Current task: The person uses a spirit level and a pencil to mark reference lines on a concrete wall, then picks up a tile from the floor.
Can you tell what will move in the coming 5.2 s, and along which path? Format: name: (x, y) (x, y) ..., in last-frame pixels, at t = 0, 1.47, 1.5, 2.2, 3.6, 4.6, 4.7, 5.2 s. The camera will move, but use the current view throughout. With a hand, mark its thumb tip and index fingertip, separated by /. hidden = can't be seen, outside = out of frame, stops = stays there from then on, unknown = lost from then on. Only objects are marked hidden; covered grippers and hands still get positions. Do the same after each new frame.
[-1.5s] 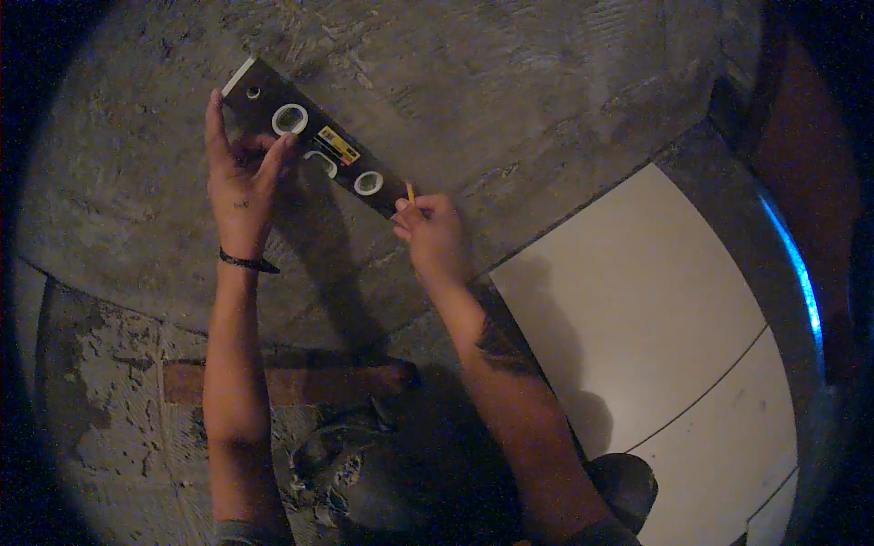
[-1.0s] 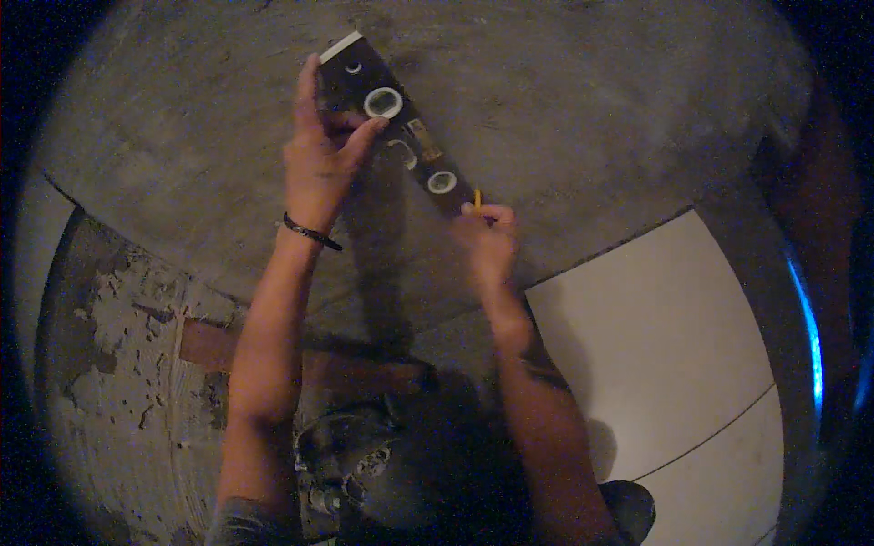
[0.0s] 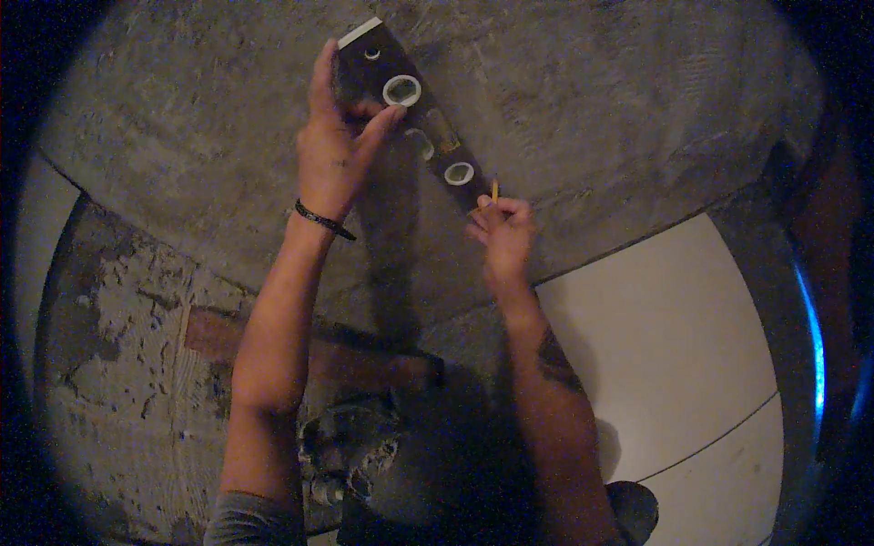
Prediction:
black spirit level: (429, 134) (445, 120) (441, 124) (446, 138) stops
yellow pencil: (494, 192) (568, 191) (579, 191) (577, 241) (530, 152) (519, 179) (525, 172) (531, 169)
left hand: (396, 110)/(330, 47) (427, 110)/(401, 120) (427, 108)/(400, 122) (440, 123)/(405, 128) (443, 130)/(415, 132) stops
right hand: (482, 199)/(494, 202) (544, 195)/(552, 197) (561, 195)/(566, 199) (583, 240)/(576, 242) (532, 163)/(538, 165) (525, 181)/(524, 189) (520, 184)/(524, 187) (519, 187)/(522, 186)

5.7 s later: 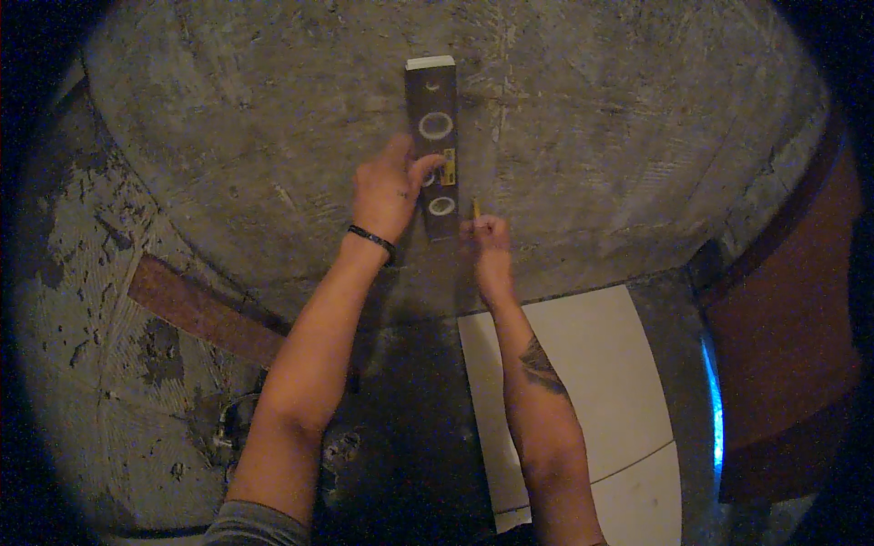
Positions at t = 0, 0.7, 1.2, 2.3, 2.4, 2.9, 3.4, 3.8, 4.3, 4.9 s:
black spirit level: (437, 161) (432, 156) (437, 158) (439, 162) (437, 161) (435, 161) (435, 163) (426, 166) (415, 172) (421, 172)
yellow pencil: (477, 212) (543, 209) (477, 217) (497, 156) (494, 126) hidden hidden hidden hidden hidden
left hand: (436, 155)/(411, 152) (435, 148)/(406, 140) (438, 150)/(414, 142) (439, 154)/(411, 151) (437, 155)/(408, 150) (434, 155)/(406, 154) (431, 157)/(407, 152) (424, 159)/(402, 152) (416, 165)/(392, 161) (424, 163)/(395, 160)
right hand: (477, 218)/(474, 222) (546, 221)/(545, 221) (479, 217)/(476, 221) (501, 169)/(503, 168) (499, 139)/(503, 139) (473, 155)/(481, 147) (467, 124)/(476, 123) (465, 128)/(469, 124) (457, 171)/(463, 172) (456, 273)/(461, 273)

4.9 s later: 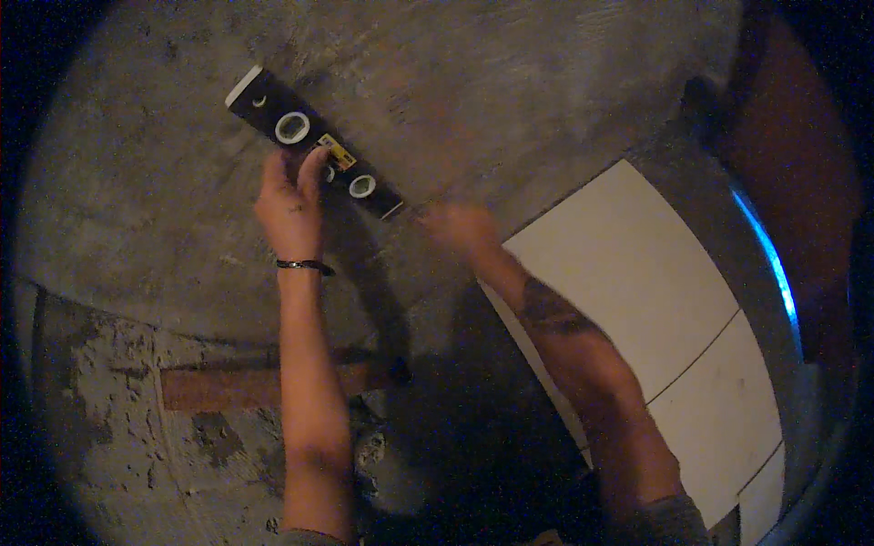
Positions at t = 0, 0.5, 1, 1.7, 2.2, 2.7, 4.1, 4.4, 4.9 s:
black spirit level: (325, 154) (311, 160) (292, 226) (315, 232) (323, 234) (275, 215) (193, 116) (186, 124) (180, 120)
yellow pencil: hidden (385, 191) (493, 205) (635, 238) (647, 236) (582, 214) (332, 159) hidden hidden
left hand: (321, 145)/(299, 158) (312, 163)/(289, 169) (294, 221)/(268, 216) (307, 219)/(296, 224) (315, 218)/(299, 209) (265, 204)/(257, 190) (168, 111)/(141, 102) (160, 116)/(130, 107) (157, 111)/(96, 99)
right hand: (428, 222)/(436, 219) (386, 196)/(387, 197) (500, 256)/(491, 233) (633, 238)/(634, 244) (643, 244)/(647, 243) (580, 225)/(584, 225) (279, 170)/(297, 175) (273, 171)/(299, 172) (270, 173)/(301, 171)

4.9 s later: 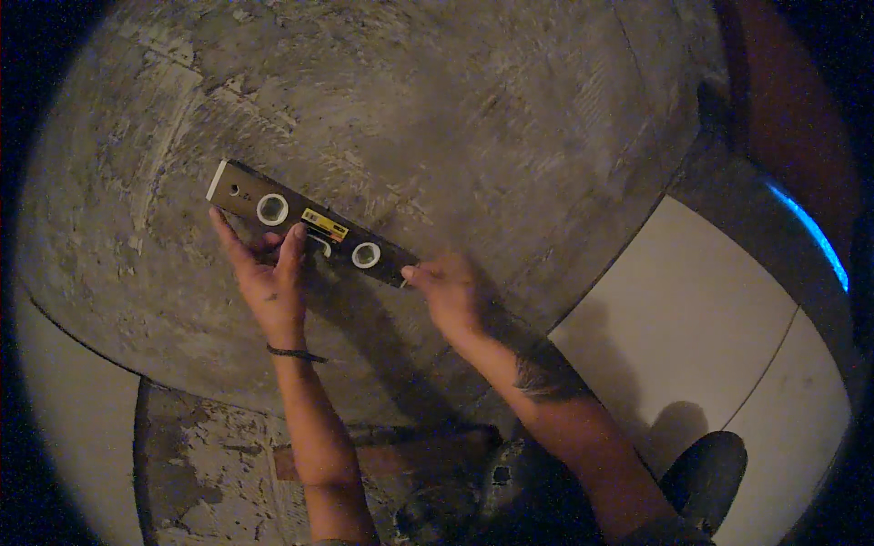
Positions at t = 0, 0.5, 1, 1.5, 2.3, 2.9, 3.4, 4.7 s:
black spirit level: (317, 231) (316, 230) (316, 231) (310, 234) (310, 235) (324, 232) (326, 234) (334, 223)
left hand: (297, 225)/(218, 208) (285, 220)/(203, 192) (277, 223)/(209, 187) (268, 226)/(203, 191) (270, 229)/(203, 194) (285, 228)/(220, 190) (285, 228)/(216, 191) (291, 221)/(221, 185)

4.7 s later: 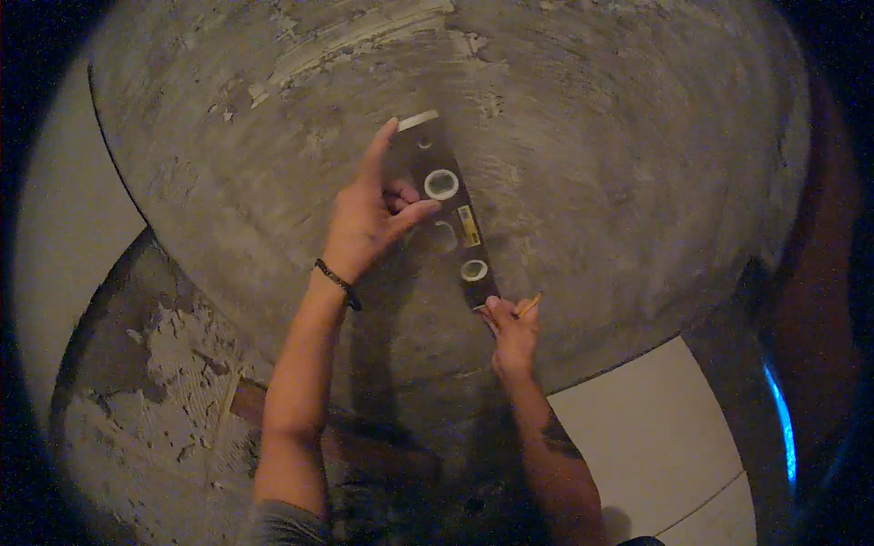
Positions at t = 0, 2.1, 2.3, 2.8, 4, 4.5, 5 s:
black spirit level: (456, 225) (461, 217) (461, 217) (448, 220) (495, 222) (474, 228) (474, 227)
yellow pencil: (529, 306) (533, 302) (534, 301) (571, 352) (517, 139) (526, 148) (528, 279)
left hand: (434, 202)/(390, 122) (439, 205)/(413, 164) (460, 219)/(431, 188) (453, 220)/(417, 190) (496, 227)/(456, 186) (481, 232)/(433, 192) (480, 231)/(429, 185)
right hand: (490, 297)/(508, 302) (495, 298)/(518, 303) (498, 295)/(519, 302) (568, 348)/(564, 366) (531, 141)/(537, 144) (525, 165)/(527, 170) (524, 279)/(531, 280)

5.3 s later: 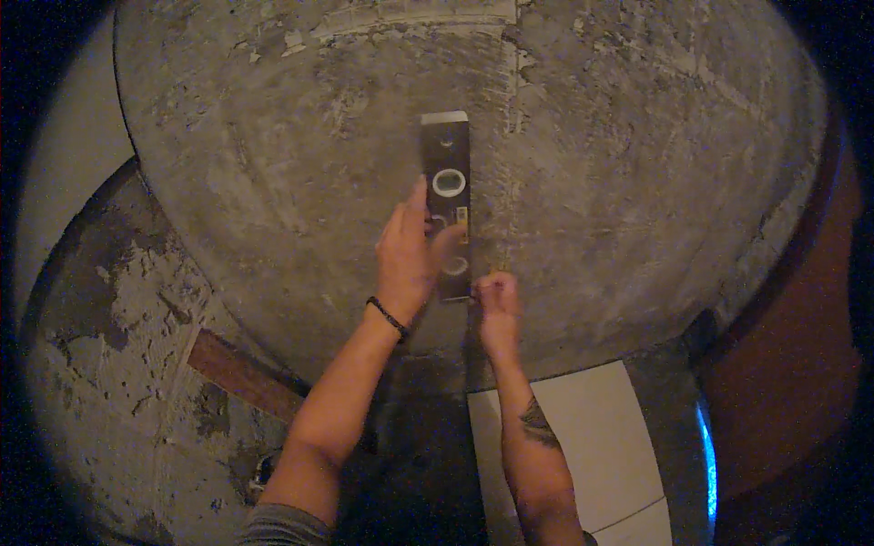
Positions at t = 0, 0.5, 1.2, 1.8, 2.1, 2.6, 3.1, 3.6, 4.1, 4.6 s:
black spirit level: (451, 221) (435, 214) (431, 214) (432, 217) (434, 217) (441, 220) stops
yellow pencil: (497, 272) (490, 293) (488, 300) (486, 306) (487, 303) (486, 306) (490, 307) (490, 307) (491, 307) (508, 297)
left hand: (458, 227)/(423, 173) (439, 219)/(407, 171) (442, 222)/(413, 172) (446, 223)/(417, 173) (443, 222)/(415, 172) (447, 224)/(413, 176) stops
right hand: (490, 275)/(492, 277) (482, 286)/(470, 287) (457, 295)/(455, 292) (462, 293)/(458, 293) (461, 293)/(464, 297) (463, 292)/(467, 297) (467, 291)/(470, 299) (467, 291)/(471, 302) (466, 292)/(471, 302) (496, 294)/(493, 299)

